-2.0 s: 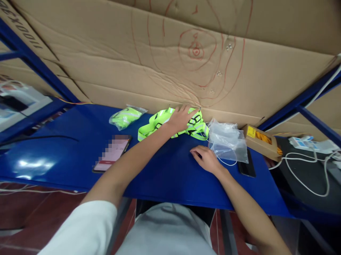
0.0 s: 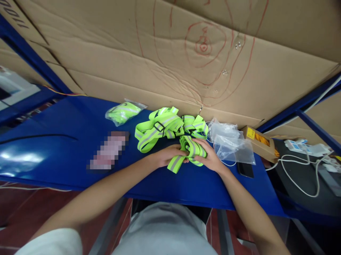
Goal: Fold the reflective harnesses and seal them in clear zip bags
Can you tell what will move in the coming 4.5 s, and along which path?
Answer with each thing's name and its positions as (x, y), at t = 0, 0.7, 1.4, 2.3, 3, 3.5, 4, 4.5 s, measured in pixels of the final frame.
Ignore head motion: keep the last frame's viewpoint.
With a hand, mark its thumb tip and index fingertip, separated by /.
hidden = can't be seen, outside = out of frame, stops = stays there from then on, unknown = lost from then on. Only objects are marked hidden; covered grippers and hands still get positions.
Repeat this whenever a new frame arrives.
neon green reflective harness: (192, 152) (196, 154) (184, 167) (191, 178) (191, 177) (189, 167) (188, 173) (187, 174)
left hand: (192, 156)/(191, 153) (184, 161)/(188, 149) (193, 156)/(193, 145) (192, 145)/(190, 142) (190, 157)/(195, 143) (187, 137)/(184, 139) (190, 153)/(190, 142) (188, 155)/(189, 148)
right hand: (192, 159)/(192, 140) (209, 139)/(202, 142) (208, 138)/(195, 139) (205, 149)/(201, 140) (204, 150)/(198, 144) (206, 146)/(209, 134) (195, 154)/(192, 149) (192, 156)/(189, 144)

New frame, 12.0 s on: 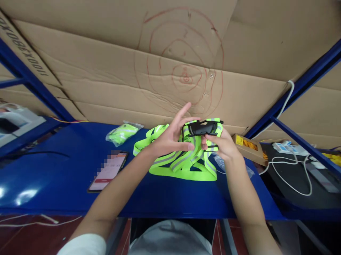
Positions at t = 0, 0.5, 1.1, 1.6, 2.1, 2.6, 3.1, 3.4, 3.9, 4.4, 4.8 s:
neon green reflective harness: (193, 150) (192, 145) (195, 149) (191, 156) (191, 154) (192, 146) (197, 140) (188, 139) (185, 136) (191, 133) (188, 125)
left hand: (196, 149)/(191, 103) (189, 153)/(196, 149) (194, 141)/(197, 149) (197, 140)/(199, 138) (207, 139)/(207, 128) (201, 136)/(201, 126) (204, 135)/(209, 138) (195, 124)/(199, 131) (191, 127)/(197, 127) (193, 126)/(201, 129) (195, 129)/(201, 132)
right hand: (204, 137)/(202, 129) (204, 142)/(200, 148) (206, 126)/(204, 136) (199, 135)/(198, 134) (200, 127)/(196, 122) (198, 127)/(198, 118) (207, 130)/(202, 124) (203, 136)/(192, 125) (194, 125)/(189, 120) (195, 124)/(194, 119) (196, 119)/(196, 110)

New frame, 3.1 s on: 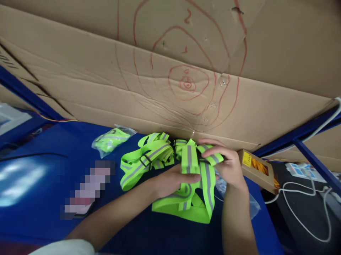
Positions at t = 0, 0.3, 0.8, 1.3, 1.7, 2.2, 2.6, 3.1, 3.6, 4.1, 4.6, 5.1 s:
neon green reflective harness: (193, 178) (183, 172) (180, 164) (188, 162) (184, 153) (177, 155) (182, 159) (192, 152) (182, 159) (187, 160) (187, 162) (187, 154)
left hand: (202, 179)/(210, 175) (193, 154)/(199, 156) (188, 156)/(197, 150) (190, 155)/(201, 156) (192, 164)/(201, 165) (186, 160)/(192, 148) (189, 170)/(197, 160) (196, 176)/(200, 174) (190, 154)/(197, 152) (190, 163)/(195, 161) (192, 169)/(194, 163) (194, 171)/(198, 161)
right hand: (209, 159)/(202, 157) (203, 166)/(190, 153) (193, 148)/(188, 139) (194, 149)/(193, 140) (195, 146)/(196, 135) (193, 163)/(190, 144) (183, 164)/(190, 149) (197, 153)/(199, 143) (190, 174)/(182, 153) (186, 158)/(188, 147) (190, 160)/(185, 150) (189, 150)/(189, 136)

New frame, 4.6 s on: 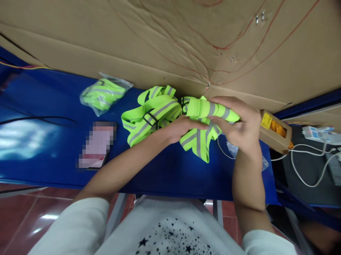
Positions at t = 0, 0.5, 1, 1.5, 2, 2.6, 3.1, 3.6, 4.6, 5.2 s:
neon green reflective harness: (205, 120) (207, 109) (200, 116) (210, 121) (211, 121) (175, 110) (184, 136) (186, 133) (191, 140) (193, 151)
clear zip bag: hidden hidden hidden hidden hidden (230, 118) (230, 118) (230, 118) (234, 110) (207, 118)
left hand: (211, 129)/(211, 123) (216, 130)/(218, 119) (218, 135)/(221, 119) (217, 143)/(220, 127) (222, 136)/(225, 130) (184, 109)/(196, 108) (190, 140)/(191, 130) (196, 152)/(193, 129) (193, 149)/(189, 132) (195, 160)/(195, 136)
right hand: (211, 116)/(208, 102) (212, 103)/(214, 80) (216, 119)/(204, 103) (219, 133)/(228, 86) (212, 124)/(215, 105) (183, 134)/(170, 109) (187, 137)/(189, 123) (192, 132)/(193, 124) (225, 116)/(224, 115) (213, 144)/(200, 135)

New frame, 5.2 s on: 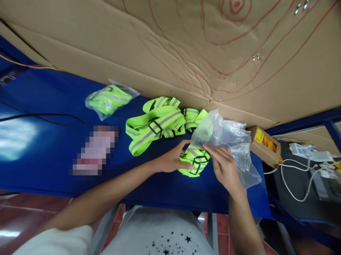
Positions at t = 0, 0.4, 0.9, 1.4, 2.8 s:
neon green reflective harness: (194, 161) (198, 167) (195, 167) (193, 160) (190, 141)
clear zip bag: (209, 130) (217, 136) (204, 138) (203, 133) (184, 131)
left hand: (196, 170)/(196, 146) (195, 177)/(199, 157) (195, 175)/(200, 156) (197, 165)/(196, 153) (192, 149)/(194, 142)
right hand: (213, 155)/(202, 145) (215, 152)/(209, 144) (211, 160)/(198, 152) (206, 168)/(202, 161) (196, 151)/(204, 150)

